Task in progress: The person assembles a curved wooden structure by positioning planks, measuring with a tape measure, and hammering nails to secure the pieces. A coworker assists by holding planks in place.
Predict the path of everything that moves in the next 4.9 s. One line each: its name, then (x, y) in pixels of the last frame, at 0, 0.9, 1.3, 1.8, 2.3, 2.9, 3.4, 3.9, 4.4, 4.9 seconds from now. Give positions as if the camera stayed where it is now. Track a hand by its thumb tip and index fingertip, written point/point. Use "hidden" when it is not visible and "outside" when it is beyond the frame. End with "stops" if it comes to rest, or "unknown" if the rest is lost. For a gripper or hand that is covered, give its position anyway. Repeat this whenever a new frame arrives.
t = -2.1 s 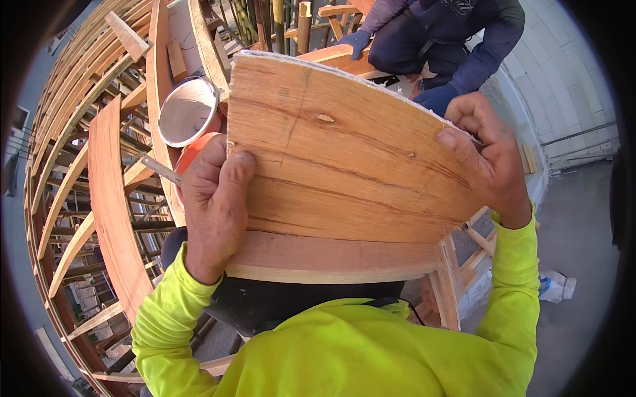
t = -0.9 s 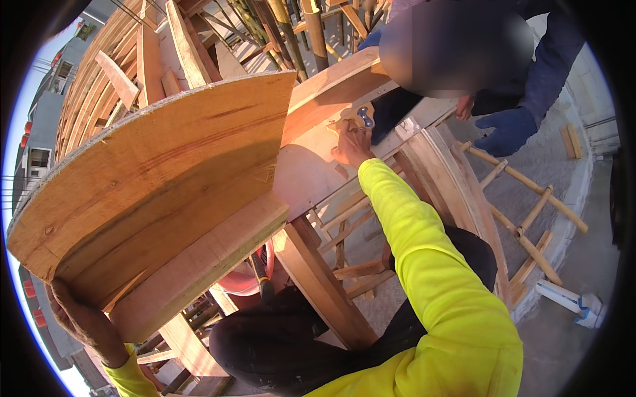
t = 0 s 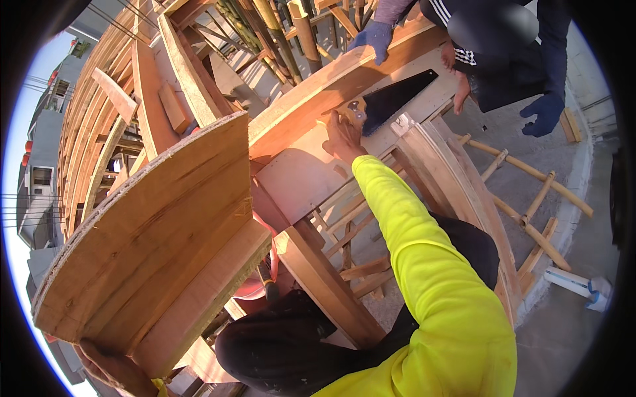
curved plywood panel with timber batten: (159, 243) (211, 227) (278, 131) (321, 125) (321, 136) (331, 131) (331, 126) stops
hand saw with wooden handle: (378, 106) (549, 279) (474, 68) (392, 70) (355, 80) (343, 80) (342, 86) (339, 87) (335, 84) (296, 67)
left hand: (76, 339)/(72, 316) (102, 201)/(118, 193) (213, 76)/(220, 84) (274, 62)/(274, 77) (283, 74)/(278, 82) (278, 93)/(279, 99) (280, 95)/(282, 104) stops

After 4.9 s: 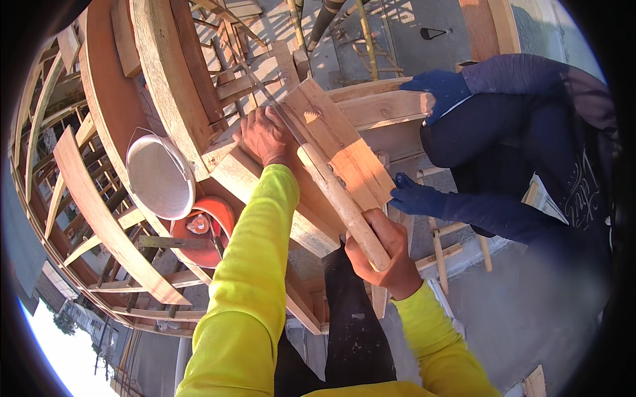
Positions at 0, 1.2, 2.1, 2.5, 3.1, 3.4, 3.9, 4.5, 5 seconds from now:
curved plywood panel with timber batten: (313, 164) (313, 163) (315, 164) (311, 163) (316, 165) (310, 158) (337, 129) stops
hand saw with wooden handle: (306, 151) (319, 179) (275, 125) (287, 139) (429, 231) (405, 248) (374, 240) (308, 204) (299, 196)
left hand: (270, 100)/(268, 105) (284, 109)/(282, 113) (290, 108)/(288, 109) (277, 104)/(271, 100) (290, 96)/(278, 102) (274, 92)/(262, 102) (250, 109)/(261, 115) (265, 113)/(246, 119) (261, 67)/(255, 78)
right hand: (353, 243)/(356, 225) (357, 290)/(368, 266) (315, 201)/(319, 187) (332, 221)/(338, 200) (394, 371)/(403, 371) (394, 359)/(403, 357) (367, 348)/(372, 344) (317, 286)/(327, 278) (303, 275)/(313, 264)

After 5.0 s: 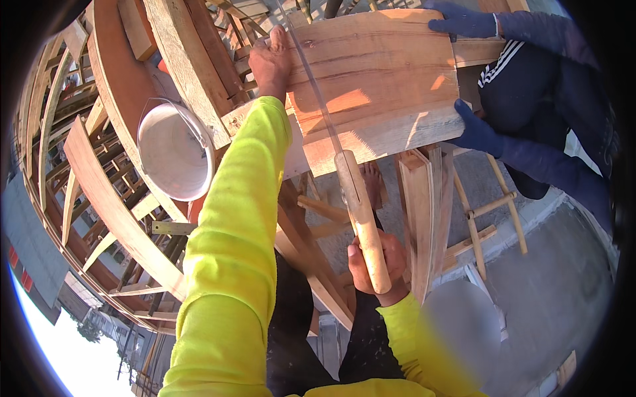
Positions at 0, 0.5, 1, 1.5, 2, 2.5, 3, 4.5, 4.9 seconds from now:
curved plywood panel with timber batten: (368, 89) (371, 84) (378, 84) (369, 82) (374, 75) (385, 81) (384, 81) (389, 83) (392, 77)
hand saw with wooden handle: (338, 149) (331, 151) (316, 112) (326, 127) (321, 123) (309, 66) (335, 180) (326, 66) (308, 52)
left hand: (281, 25)/(275, 42) (281, 29)/(265, 41) (273, 25)/(273, 42) (261, 37)/(270, 52) (260, 33)/(269, 50) (258, 36)/(265, 49) (246, 38)/(254, 48) (253, 41)/(262, 50) (259, 35)/(272, 48)
right hand: (348, 249)/(361, 231) (343, 253)/(353, 241) (329, 228)/(343, 209) (340, 242)/(351, 234) (335, 248)/(348, 231) (315, 194)/(326, 177) (346, 288)/(366, 273) (332, 240)/(348, 206) (303, 172)/(316, 143)

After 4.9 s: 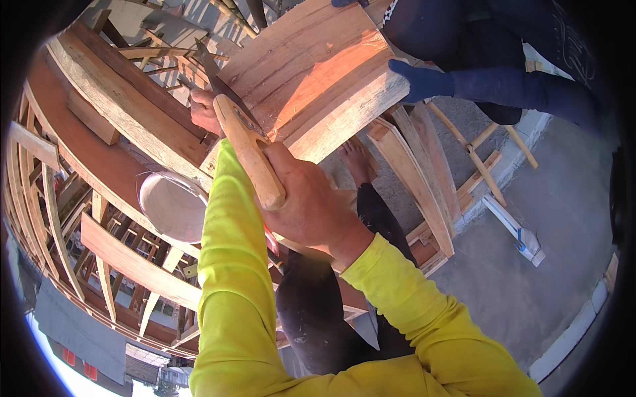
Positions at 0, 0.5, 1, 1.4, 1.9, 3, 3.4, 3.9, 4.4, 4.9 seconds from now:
curved plywood panel with timber batten: (310, 79) (296, 92) (292, 99) (263, 125) (273, 116) (305, 81) (305, 81) (301, 94) (368, 216) (428, 208)
hand saw with wooden handle: (227, 104) (271, 153) (254, 106) (298, 126) (242, 195) (159, 194) (154, 211) stops
left hand: (194, 86)/(212, 88) (195, 101)/(212, 101) (187, 117)/(208, 111) (222, 155)/(226, 160) (296, 136)/(267, 138) (303, 209)/(301, 200) (304, 160)/(292, 148) (282, 184)/(275, 160) outside/(262, 382) (306, 153)/(291, 133)
right hand: (268, 196)/(269, 169) (316, 259)/(319, 240) (278, 163)/(280, 146) (379, 229)/(380, 208) (360, 290)/(350, 236) (195, 247)/(180, 243) (195, 247)/(179, 240) (332, 160)/(295, 139) (362, 358)/(368, 375) (427, 289)/(454, 247)

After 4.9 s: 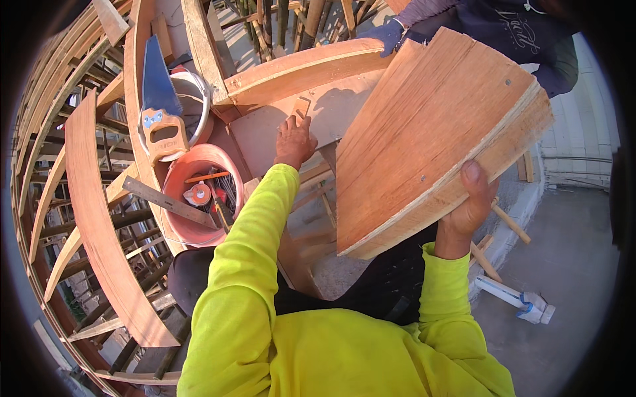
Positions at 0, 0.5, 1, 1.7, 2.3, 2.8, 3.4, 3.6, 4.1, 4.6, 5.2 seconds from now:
curved plywood panel with timber batten: (437, 144) (448, 164) (354, 131) (325, 133) (319, 134) (318, 129) (323, 133) (323, 133) (319, 135) (313, 135) (321, 128)
left hand: (313, 139)/(306, 118) (337, 194)/(331, 174) (311, 183)/(315, 183) (281, 172)/(275, 129) (281, 168)/(275, 138) (284, 168)/(277, 132) (292, 162)/(283, 129) (289, 165)/(281, 132) (294, 165)/(285, 131) (292, 166)/(282, 127) (288, 164)/(279, 127)
right hand: (467, 167)/(474, 129) (502, 207)/(498, 186) (417, 106)/(412, 96) (357, 111)/(365, 121) (353, 110)/(358, 120) (342, 114)/(352, 129) (381, 139)/(401, 128) (380, 140)/(395, 130) (391, 117)/(378, 126) (367, 121)/(368, 127) (376, 134)/(360, 137)

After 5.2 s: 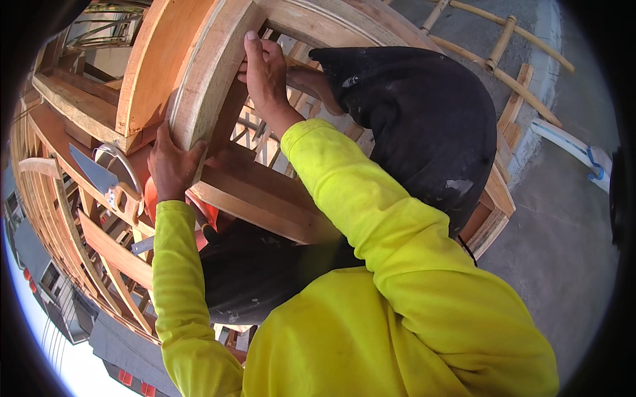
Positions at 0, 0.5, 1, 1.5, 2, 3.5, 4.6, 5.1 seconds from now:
curved plywood panel with timber batten: (214, 74) (213, 78) (211, 92) (207, 96) (212, 84) (215, 96) (213, 96) (219, 88)
hammer with black and yellow handle: (201, 220) (201, 220) (201, 220) (201, 220) (201, 220) (202, 224) (226, 269) (271, 178)
left hand: (200, 144)/(168, 123) (200, 144)/(171, 126) (205, 138)/(173, 118) (204, 145)/(173, 124) (202, 148)/(171, 127) (224, 116)/(196, 110) (205, 132)/(188, 105) (211, 130)/(185, 111)
right hand: (250, 38)/(256, 45) (292, 58)/(288, 57) (245, 83)/(241, 85) (231, 91)/(236, 86) (250, 80)/(250, 80) (226, 229)/(220, 206) (269, 276)/(244, 250) (276, 180)/(275, 183)

